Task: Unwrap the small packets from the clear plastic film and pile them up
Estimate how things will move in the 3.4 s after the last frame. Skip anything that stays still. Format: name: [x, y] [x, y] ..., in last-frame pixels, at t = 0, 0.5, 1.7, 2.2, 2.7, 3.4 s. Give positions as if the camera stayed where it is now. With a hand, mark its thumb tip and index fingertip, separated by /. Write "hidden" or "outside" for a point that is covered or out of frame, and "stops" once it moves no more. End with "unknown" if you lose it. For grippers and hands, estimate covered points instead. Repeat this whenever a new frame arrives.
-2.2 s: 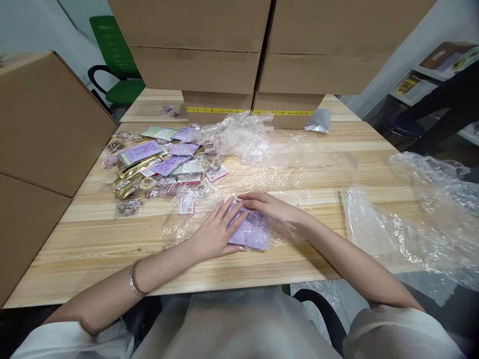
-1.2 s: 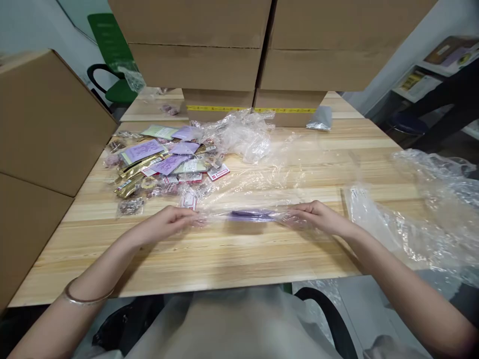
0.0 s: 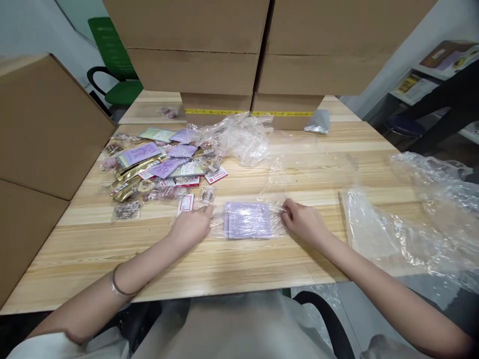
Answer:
stack of purple sachets: [248, 220] [247, 216] [251, 205] [243, 207] [242, 210] [259, 192]
clear plastic film: [246, 218] [243, 216] [246, 205] [227, 208] [236, 200] [259, 192]
left hand: [205, 217]/[206, 214] [216, 223]/[228, 216] [239, 224]/[257, 216] [230, 238]/[234, 238] [225, 208]/[230, 204] [236, 204]/[244, 186]
right hand: [287, 210]/[285, 209] [287, 219]/[273, 215] [276, 194]/[281, 190] [245, 228]/[237, 203] [248, 218]/[240, 209] [275, 197]/[270, 187]

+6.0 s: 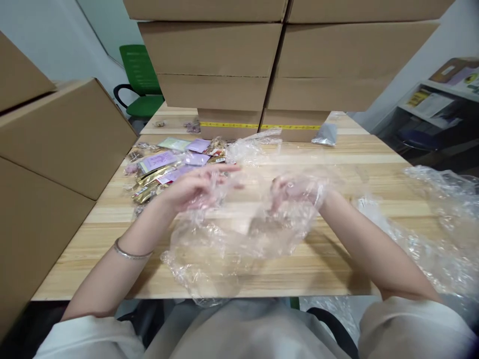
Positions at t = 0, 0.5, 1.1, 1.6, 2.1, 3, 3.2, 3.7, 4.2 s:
pair of purple sachets: [186, 168] [193, 162] [153, 117] [267, 209] [263, 209] [253, 217] [259, 216] stops
clear plastic film: [243, 229] [250, 221] [256, 214] [272, 200] [270, 200] [263, 210] [261, 212] [265, 213] [269, 211]
left hand: [215, 185]/[231, 167] [193, 172]/[193, 157] [145, 137]/[146, 139] [255, 217]/[267, 206] [255, 242]/[260, 238] [211, 250]/[214, 255] [204, 246]/[212, 244] [224, 246]/[227, 252] [219, 214]/[214, 224]

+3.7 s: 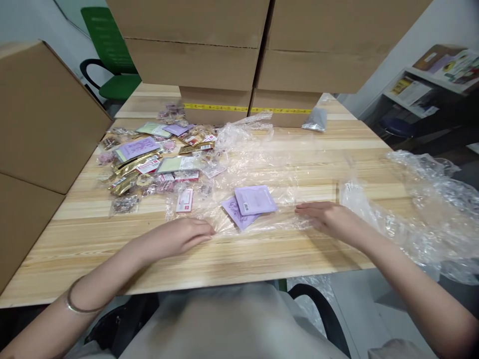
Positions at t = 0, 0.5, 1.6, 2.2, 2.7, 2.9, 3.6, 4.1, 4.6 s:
pair of purple sachets: [249, 205] [247, 204] [245, 208] [254, 195] [246, 211] [246, 213] [244, 208] [250, 211] [254, 207]
clear plastic film: [254, 201] [259, 198] [243, 203] [247, 197] [246, 206] [243, 204] [241, 202] [245, 210] [247, 208]
left hand: [212, 237]/[216, 242] [207, 204]/[202, 215] [230, 225]/[239, 207] [205, 209]/[212, 216] [202, 213]/[202, 203] [206, 212]/[206, 188] [210, 216]/[228, 204] [202, 209]/[207, 203] [247, 231]/[258, 214]
right hand: [312, 218]/[295, 211] [309, 185]/[312, 196] [255, 225]/[242, 194] [286, 189]/[277, 195] [289, 203]/[293, 201] [279, 187]/[270, 175] [281, 222]/[261, 207] [285, 200]/[284, 192] [283, 199]/[294, 193]

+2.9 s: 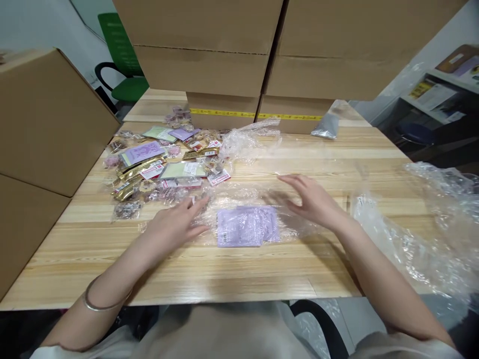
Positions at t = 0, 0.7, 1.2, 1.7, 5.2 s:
pair of purple sachets: [248, 225] [246, 221] [252, 223] [257, 220] [337, 137]
clear plastic film: [245, 216] [243, 213] [247, 222] [249, 221] [338, 136]
left hand: [206, 223]/[208, 197] [211, 226]/[229, 214] [203, 218]/[208, 212] [248, 245]/[261, 227] [257, 211]/[264, 208]
right hand: [284, 199]/[275, 186] [285, 237]/[264, 220] [290, 212]/[290, 203] [288, 213]/[301, 207] [336, 146]/[352, 137]

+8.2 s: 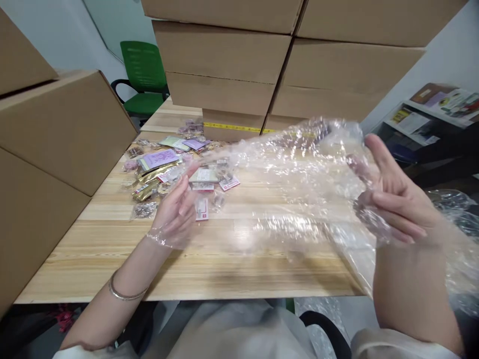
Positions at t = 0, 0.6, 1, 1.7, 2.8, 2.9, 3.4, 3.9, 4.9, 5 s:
clear plastic film: [277, 189] [261, 229] [269, 232] [271, 232] [271, 232] [271, 232] [271, 232] [280, 232] [273, 213] [273, 215]
stack of purple and silver-backed sachets: [159, 159] [159, 159] [159, 159] [161, 151] [142, 142] [139, 141] [270, 222] [268, 219] [265, 221] [265, 224]
left hand: [190, 178]/[203, 167] [223, 202]/[220, 183] [200, 186]/[201, 179] [164, 158]/[162, 151] unknown
right hand: [349, 194]/[347, 146] [305, 197]/[285, 201] [299, 188]/[306, 168] [254, 213]/[258, 194] [258, 236]/[252, 202] [259, 237]/[252, 203] [318, 204]/[305, 188] [263, 269]/[259, 236] [290, 215]/[295, 221] [289, 217]/[298, 222]

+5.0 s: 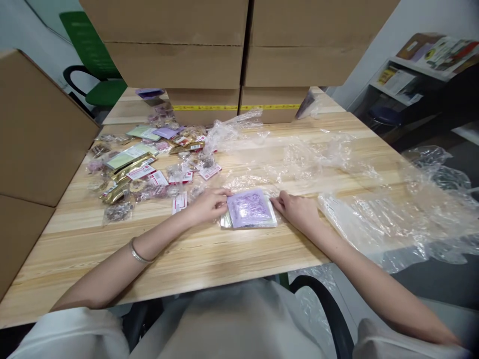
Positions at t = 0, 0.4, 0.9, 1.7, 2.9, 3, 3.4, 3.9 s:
clear plastic film: [252, 199] [248, 205] [245, 207] [245, 217] [240, 202] [238, 201] [235, 202] [243, 206]
stack of purple and silver-backed sachets: [249, 209] [249, 215] [244, 216] [249, 220] [250, 201] stops
left hand: [227, 206]/[225, 213] [231, 230]/[248, 215] [216, 225]/[237, 209] [215, 217]/[210, 224] [214, 198]/[222, 190] [213, 204]/[226, 198] [219, 227]/[224, 218] [246, 217]/[242, 189]
right hand: [273, 198]/[283, 202] [269, 221]/[262, 198] [262, 229]/[251, 208] [260, 208]/[264, 212] [261, 188]/[263, 183] [258, 190]/[259, 180] [232, 217]/[226, 200] [250, 215]/[244, 183]

